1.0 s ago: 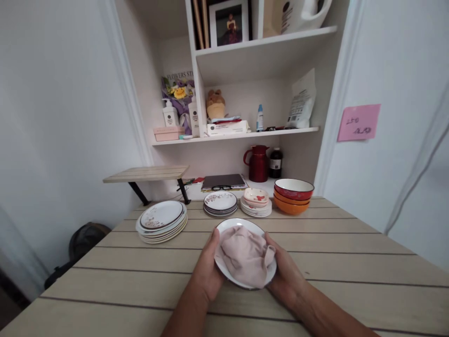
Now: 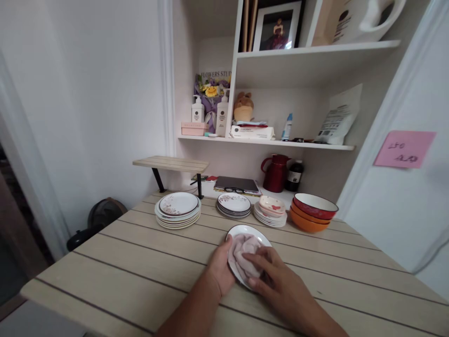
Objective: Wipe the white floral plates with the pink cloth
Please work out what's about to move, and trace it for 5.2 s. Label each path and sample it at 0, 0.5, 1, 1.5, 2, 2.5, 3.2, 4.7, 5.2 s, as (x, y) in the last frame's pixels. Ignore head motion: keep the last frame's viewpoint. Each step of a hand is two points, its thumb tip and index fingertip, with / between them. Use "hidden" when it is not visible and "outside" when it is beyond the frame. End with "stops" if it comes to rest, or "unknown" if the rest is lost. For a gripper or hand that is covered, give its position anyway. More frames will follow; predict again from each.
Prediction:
pink cloth: (247, 256) (242, 242) (255, 265) (255, 245) (243, 244) (244, 261) (252, 266) (258, 277) (252, 241)
right hand: (252, 280)/(245, 258) (240, 251)/(238, 236) (264, 277)/(247, 268) (269, 255)/(257, 247) (253, 254)/(240, 243) (256, 272)/(242, 261) (262, 275)/(249, 263) (264, 283)/(253, 273) (263, 249)/(251, 237)

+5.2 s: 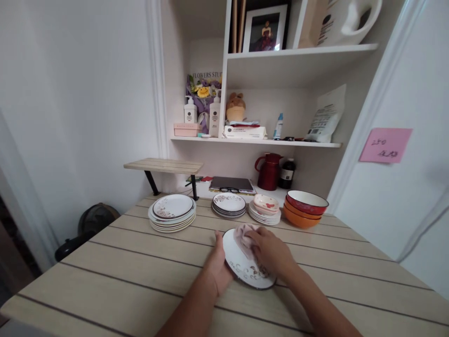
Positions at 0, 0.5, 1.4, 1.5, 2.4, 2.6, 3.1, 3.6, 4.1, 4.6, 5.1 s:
pink cloth: (248, 241) (233, 248) (235, 242) (239, 239) (248, 253) (246, 254) (255, 253) (240, 240) (243, 238) (236, 237) (234, 238)
right hand: (258, 249)/(246, 237) (241, 259)/(231, 244) (239, 253)/(234, 238) (243, 248)/(239, 233) (251, 253)/(253, 251) (247, 259)/(240, 234) (257, 260)/(248, 253) (250, 251)/(240, 240) (245, 240)/(247, 233) (242, 244)/(228, 228) (243, 248)/(226, 230)

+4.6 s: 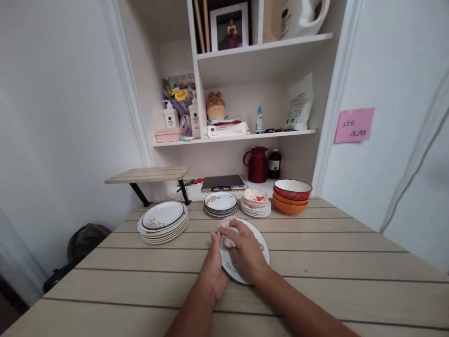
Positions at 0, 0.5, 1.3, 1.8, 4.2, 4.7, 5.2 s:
pink cloth: (228, 236) (226, 238) (229, 250) (246, 254) (253, 233) (249, 242) (250, 241)
left hand: (217, 231)/(236, 226) (218, 231)/(237, 227) (217, 231)/(238, 231) (217, 231)/(238, 232) (237, 246)/(234, 237) stops
right hand: (235, 242)/(220, 228) (236, 246)/(218, 231) (235, 258)/(219, 240) (252, 262)/(242, 249) (262, 221)/(258, 225) (262, 266)/(245, 218) (259, 250)/(257, 235)

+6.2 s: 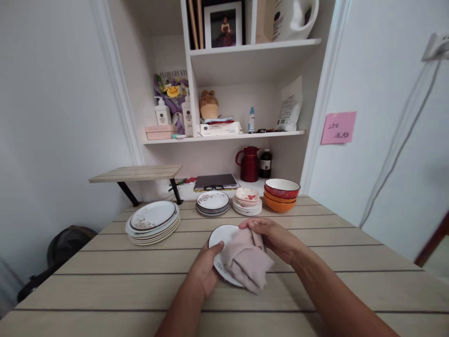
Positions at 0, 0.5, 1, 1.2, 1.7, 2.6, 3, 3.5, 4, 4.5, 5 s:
pink cloth: (248, 258) (248, 250) (249, 239) (249, 234) (233, 249) (238, 262) (240, 249) (233, 241) (224, 241) (220, 250) (226, 259)
left hand: (227, 242)/(226, 234) (227, 243)/(227, 237) (227, 244)/(226, 236) (226, 243)/(226, 236) (222, 236)/(231, 235) (223, 238)/(228, 234) (219, 235)/(226, 232) (212, 231)/(234, 233) stops
right hand: (247, 224)/(241, 229) (251, 234)/(249, 218) unknown

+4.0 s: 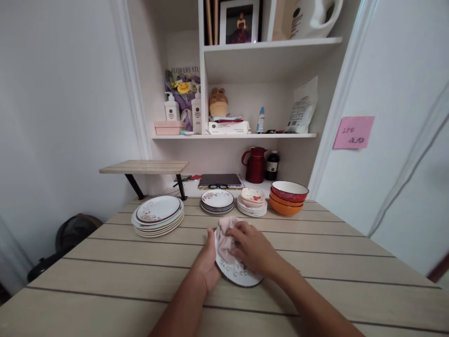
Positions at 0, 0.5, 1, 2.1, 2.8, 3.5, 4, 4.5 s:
pink cloth: (228, 239) (224, 247) (230, 257) (248, 254) (246, 253) (248, 250) (230, 238) (227, 250)
right hand: (237, 252)/(230, 240) (234, 260)/(224, 253) (242, 274)/(233, 262) (254, 262)/(250, 255) (253, 264)/(251, 258) (250, 257)/(250, 252) (234, 246)/(232, 241) (230, 261)/(228, 252)

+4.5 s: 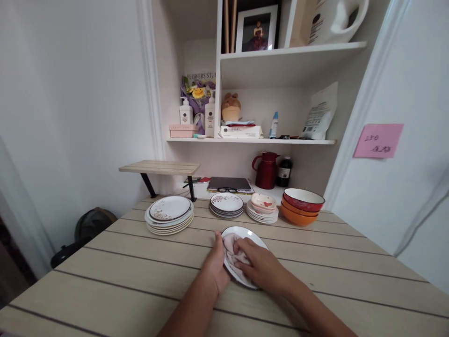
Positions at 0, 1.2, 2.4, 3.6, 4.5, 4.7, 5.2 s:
pink cloth: (236, 254) (251, 267) (256, 253) (245, 247) (246, 267) (235, 255) (250, 268)
right hand: (240, 265)/(237, 256) (251, 272)/(252, 266) (256, 256)/(255, 251) (249, 253)/(246, 246) (250, 274)/(246, 267) (240, 263)/(233, 250) (257, 277)/(252, 272)

